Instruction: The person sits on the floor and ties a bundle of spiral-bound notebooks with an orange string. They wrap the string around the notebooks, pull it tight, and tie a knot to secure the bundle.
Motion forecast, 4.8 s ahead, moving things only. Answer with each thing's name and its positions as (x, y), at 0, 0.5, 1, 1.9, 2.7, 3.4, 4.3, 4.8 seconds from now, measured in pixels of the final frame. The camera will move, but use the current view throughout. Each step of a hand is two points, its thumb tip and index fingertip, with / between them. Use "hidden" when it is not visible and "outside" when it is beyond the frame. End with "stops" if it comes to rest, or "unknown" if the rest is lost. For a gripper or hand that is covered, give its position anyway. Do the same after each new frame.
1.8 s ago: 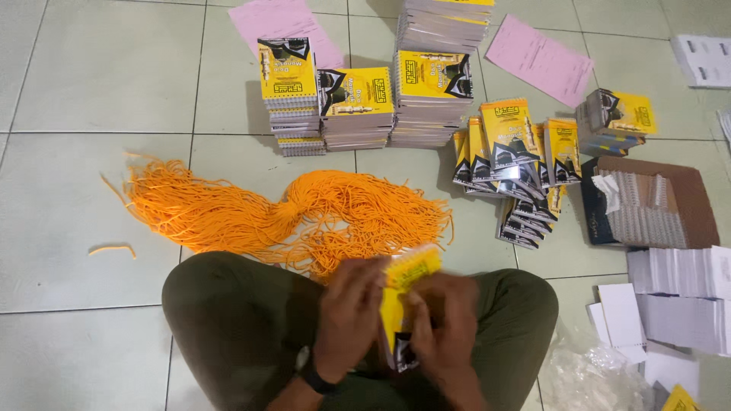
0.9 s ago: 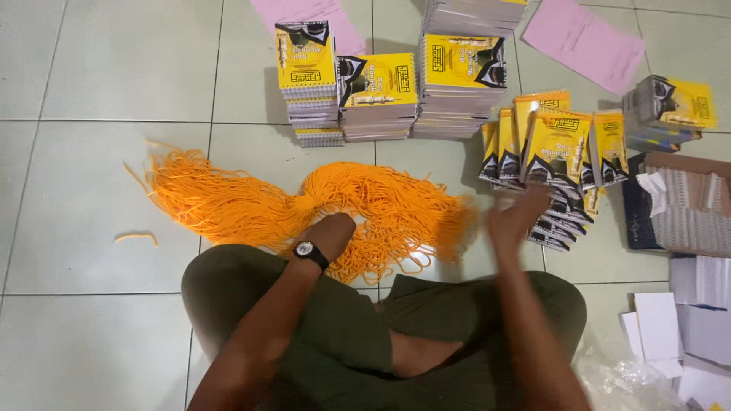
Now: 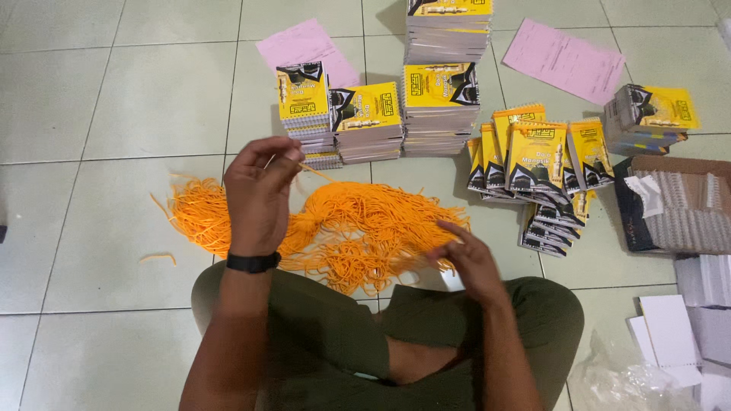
yellow spiral notebook: (365, 106) (365, 106) (367, 109) (403, 246) (405, 253) stops
orange string: (365, 203) (459, 229) (462, 234) (458, 230) (451, 230) (449, 238) (448, 239) (441, 237)
left hand: (300, 153)/(289, 140) (375, 144)/(380, 98) (358, 136)/(372, 110) (395, 232)/(389, 222) (389, 239)/(388, 225) (392, 246)/(388, 231) (386, 242)/(387, 225) (393, 247)/(398, 229)
right hand: (446, 242)/(438, 223) (484, 230)/(474, 225) (466, 235)/(462, 232) (462, 230)/(460, 226) (458, 237)/(457, 213) (453, 247)/(461, 210) (456, 241)/(453, 226) (431, 247)/(447, 218)

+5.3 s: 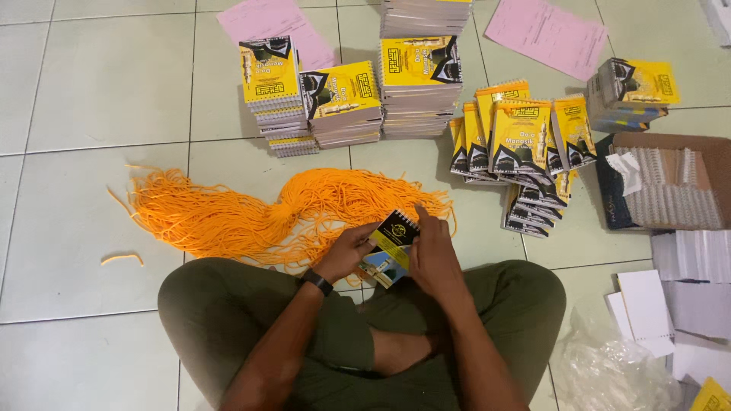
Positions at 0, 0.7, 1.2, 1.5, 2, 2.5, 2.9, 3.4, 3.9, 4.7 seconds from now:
yellow spiral notebook: (388, 248) (369, 253) stops
orange string: (417, 225) (376, 227) (353, 228) (351, 227) (354, 227) (385, 240) (385, 246) (376, 244) (383, 237) (387, 242)
left hand: (374, 240)/(380, 220) (342, 205)/(353, 204) (196, 196)/(198, 185) (198, 197)/(199, 184) (288, 194)/(281, 177) (377, 233)/(381, 234) (377, 229)/(388, 230) (356, 210)/(364, 213) (381, 231)/(386, 230) (385, 238)/(391, 238)
right hand: (419, 239)/(419, 205) (387, 251)/(383, 220) (505, 249)/(493, 232) (556, 238)/(551, 244) (523, 234)/(526, 224) (391, 237)/(388, 239) (386, 259)/(387, 262) (389, 267)/(395, 270) (384, 242)/(386, 238) (389, 244)/(392, 238)

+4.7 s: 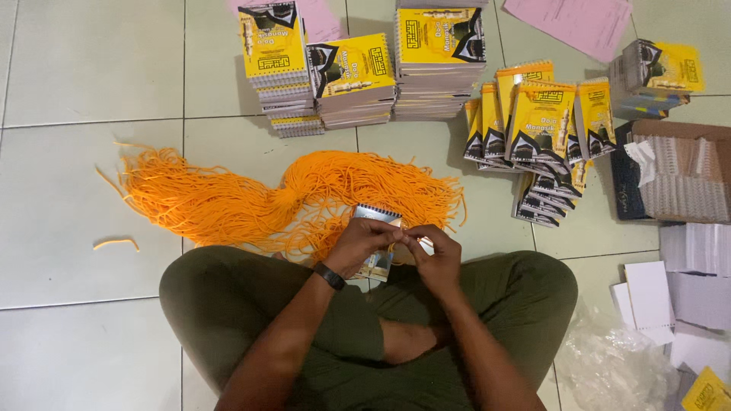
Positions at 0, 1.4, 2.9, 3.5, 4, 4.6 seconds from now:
left hand: (399, 230)/(404, 230) (402, 250)/(402, 252) (407, 239)/(411, 228) (402, 238)/(401, 231) (399, 235)/(395, 231) (399, 231)/(393, 233)
right hand: (403, 236)/(407, 230) (398, 240)/(396, 240) (414, 234)/(413, 231) (411, 233)/(405, 231) stops

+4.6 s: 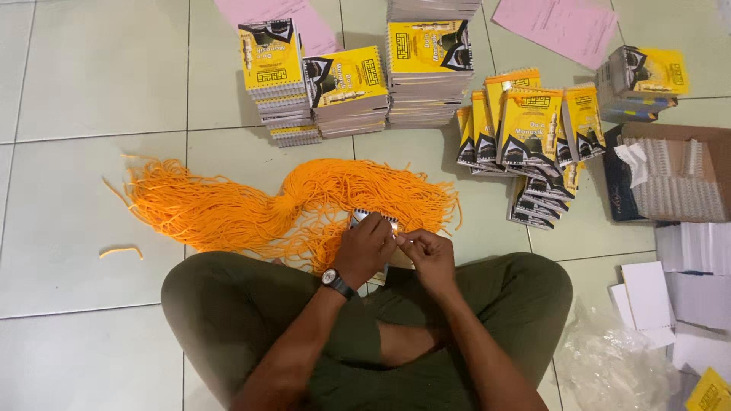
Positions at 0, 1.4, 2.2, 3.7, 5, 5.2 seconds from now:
yellow spiral notebook: (369, 247) (369, 247) (379, 256) (358, 333) outside outside
orange string: (396, 235) (397, 250) hidden hidden (403, 284) (406, 250)
left hand: (393, 232)/(387, 235) (397, 271)/(384, 274) (368, 239)/(362, 245) (339, 270)/(358, 278) outside outside
right hand: (399, 240)/(400, 236) (400, 253)/(393, 261) unknown

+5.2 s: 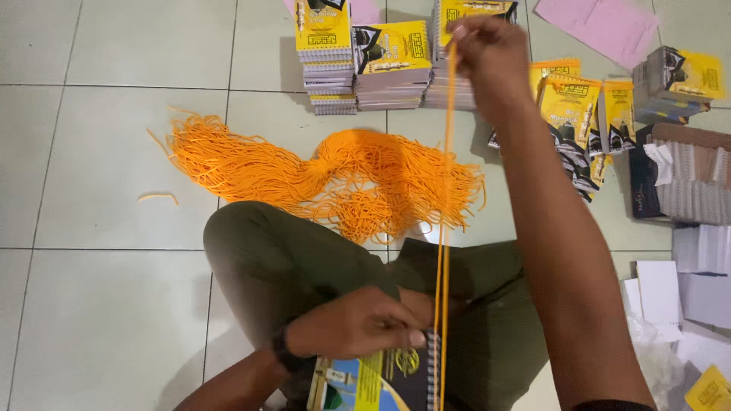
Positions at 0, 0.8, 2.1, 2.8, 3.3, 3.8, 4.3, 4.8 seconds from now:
yellow spiral notebook: (377, 377) (357, 234) (367, 266) (394, 261) (390, 264) (382, 280) (388, 270) (399, 237)
orange string: (444, 211) (507, 180) (370, 223) (373, 242) (377, 237) (369, 250) (383, 232) (378, 223)
left hand: (423, 348)/(415, 353) (335, 192)/(346, 203) (329, 222)/(343, 223) (367, 253)/(372, 228) (368, 246)/(353, 272) (364, 248)/(361, 250) (371, 237)/(381, 236) (362, 225)/(377, 223)
right hand: (451, 39)/(446, 38) (671, 174)/(652, 157) (428, 234)/(422, 235) (374, 252)/(373, 244) (391, 248)/(400, 221) (370, 264)/(384, 263) (401, 231)/(400, 235) (380, 232)/(383, 222)

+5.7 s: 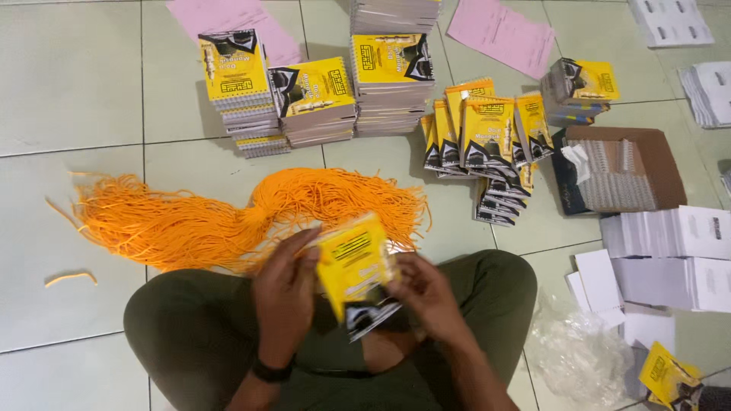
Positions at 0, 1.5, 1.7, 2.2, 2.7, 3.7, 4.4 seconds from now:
yellow spiral notebook: (356, 274) (497, 122) stops
yellow spiral notebook: (311, 87) (311, 87) (311, 87) (316, 88) (362, 262) (367, 300) (353, 307)
orange string: hidden (372, 241) (372, 240) (377, 251) (428, 223) (413, 271) (390, 279)
left hand: (312, 250)/(309, 226) (314, 194)/(322, 189) (370, 224)/(381, 217) (309, 120)/(320, 100) (339, 263)/(341, 247) (333, 295)/(344, 269) (322, 308)/(327, 276)
right hand: (390, 279)/(388, 259) (405, 248)/(398, 227) (375, 247)/(372, 228) (388, 233)/(388, 233) (431, 230)/(429, 225) (396, 296)/(411, 230) (363, 318)/(383, 244)

